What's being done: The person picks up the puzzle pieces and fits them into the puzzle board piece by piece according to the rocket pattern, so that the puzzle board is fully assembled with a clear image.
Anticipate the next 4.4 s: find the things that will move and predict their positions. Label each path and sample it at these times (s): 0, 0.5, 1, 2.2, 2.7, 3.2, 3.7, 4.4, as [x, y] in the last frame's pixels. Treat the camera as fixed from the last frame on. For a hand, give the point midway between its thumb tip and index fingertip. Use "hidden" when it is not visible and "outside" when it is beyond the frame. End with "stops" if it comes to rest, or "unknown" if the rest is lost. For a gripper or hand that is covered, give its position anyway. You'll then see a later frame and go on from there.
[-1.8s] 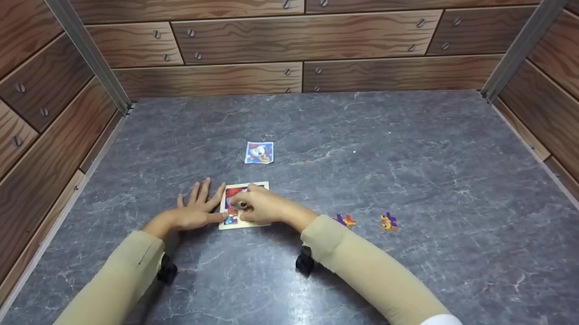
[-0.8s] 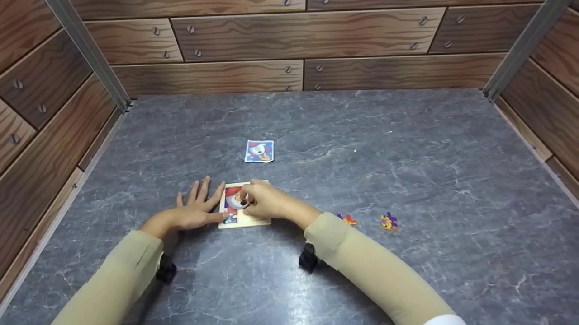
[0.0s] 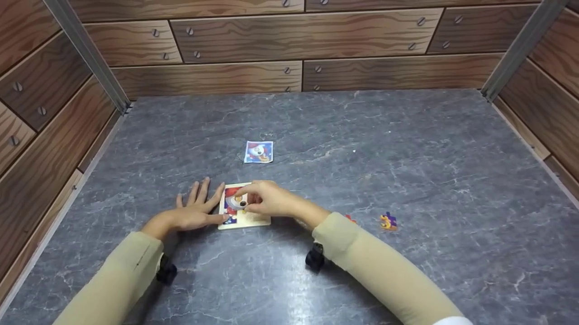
purple and red-orange puzzle piece: [350, 218] [350, 218] [350, 218] [341, 218] [336, 215] [312, 208] [285, 207] [252, 211]
right hand: [251, 207] [291, 208] [335, 209] [353, 224] [348, 220] [324, 214] [298, 213] [265, 216]

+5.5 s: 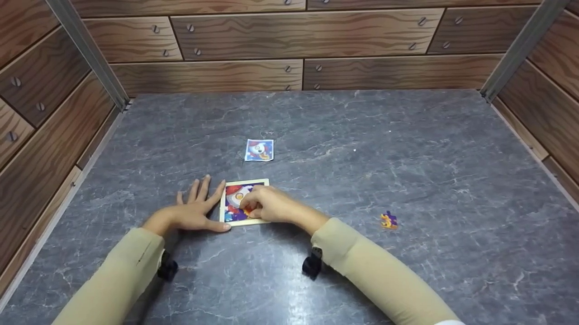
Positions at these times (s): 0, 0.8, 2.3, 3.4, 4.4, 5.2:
purple and yellow puzzle piece: [389, 219] [389, 219] [389, 219] [389, 223] [355, 206] [306, 204]
right hand: [256, 216] [267, 210] [391, 219] [396, 228] [364, 214] [316, 212]

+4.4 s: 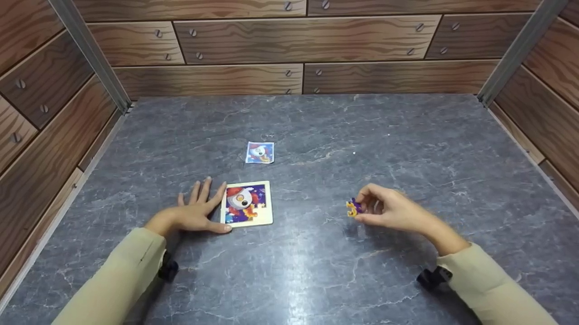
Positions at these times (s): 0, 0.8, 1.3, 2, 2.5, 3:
purple and yellow puzzle piece: [355, 208] [306, 206] [274, 209] [260, 214] [259, 214] hidden
right hand: [363, 216] [316, 213] [286, 215] [272, 218] [273, 217] unknown

